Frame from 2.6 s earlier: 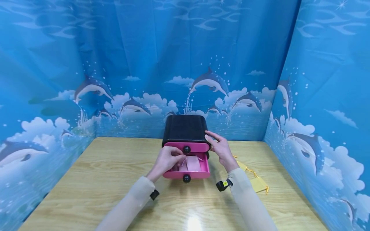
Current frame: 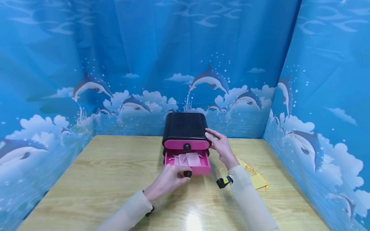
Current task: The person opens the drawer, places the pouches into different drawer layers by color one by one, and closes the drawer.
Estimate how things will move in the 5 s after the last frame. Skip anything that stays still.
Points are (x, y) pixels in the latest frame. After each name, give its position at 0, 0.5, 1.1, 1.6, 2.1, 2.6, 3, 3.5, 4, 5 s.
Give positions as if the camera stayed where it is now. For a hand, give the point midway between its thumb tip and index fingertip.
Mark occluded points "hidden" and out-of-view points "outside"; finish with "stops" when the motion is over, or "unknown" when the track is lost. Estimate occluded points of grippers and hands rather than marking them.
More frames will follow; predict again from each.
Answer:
pink drawer with black knob: (187, 171) (187, 167) (187, 162) (187, 158) stops
left hand: (191, 176) (190, 172) (190, 165) (190, 161) (189, 159) (189, 159) (186, 158) (177, 149) (170, 139) (170, 132)
right hand: (206, 131) (206, 130) (206, 130) (206, 130) (206, 131) (206, 130) (208, 134) (210, 143) (200, 155) (187, 168)

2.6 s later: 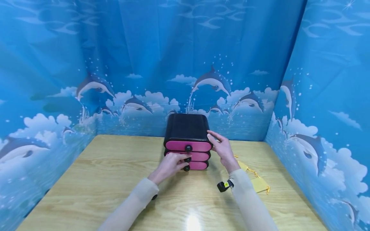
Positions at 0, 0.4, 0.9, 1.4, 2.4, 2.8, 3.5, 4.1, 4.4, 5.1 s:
pink drawer with black knob: (187, 166) (187, 166) (187, 166) (187, 166) (187, 166) (186, 165) (186, 168) (186, 173) (186, 177) (186, 180)
left hand: (190, 161) (187, 160) (179, 150) (172, 140) (172, 133) stops
right hand: (208, 132) (210, 135) (212, 144) (201, 157) (188, 169) (186, 168) (184, 171) (184, 177) (184, 181) (185, 186)

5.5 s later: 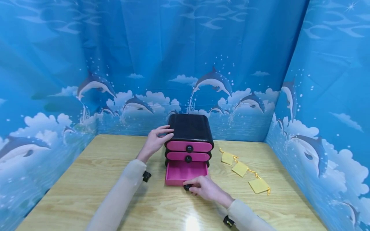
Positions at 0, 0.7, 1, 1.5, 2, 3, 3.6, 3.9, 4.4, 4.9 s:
right hand: (186, 188) (188, 185) (193, 178) (203, 171) (212, 170) (242, 173) (255, 179) (259, 179) (260, 180) (258, 171)

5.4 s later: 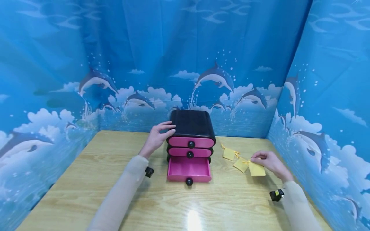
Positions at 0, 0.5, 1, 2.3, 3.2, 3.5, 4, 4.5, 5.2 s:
yellow drawstring pouch: (257, 169) (244, 165) (236, 164) (222, 166) (210, 166) (206, 167) (200, 168) (195, 168) (187, 168)
right hand: (251, 159) (241, 156) (236, 155) (225, 158) (214, 159) (210, 159) (205, 162) (200, 162) (191, 163)

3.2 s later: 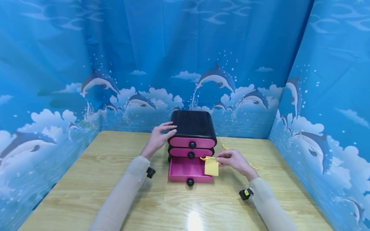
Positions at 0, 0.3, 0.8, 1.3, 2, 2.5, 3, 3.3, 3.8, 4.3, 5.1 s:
yellow drawstring pouch: (212, 167) (207, 167) (201, 168) (196, 169) (188, 169) (184, 168) stops
right hand: (215, 159) (211, 160) (206, 162) (201, 163) (193, 163) (189, 163) (188, 164) (190, 163) (194, 162) (202, 160) (216, 158)

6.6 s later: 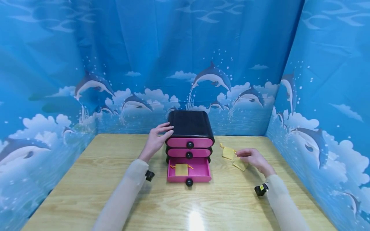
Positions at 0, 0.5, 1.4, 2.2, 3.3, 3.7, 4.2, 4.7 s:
yellow drawstring pouch: (241, 164) (241, 164) (241, 164) (241, 165) (231, 159) (229, 164) (217, 166) (206, 165)
right hand: (238, 156) (245, 158) (245, 162) (246, 161) (239, 155) (233, 156) (220, 158) (210, 158)

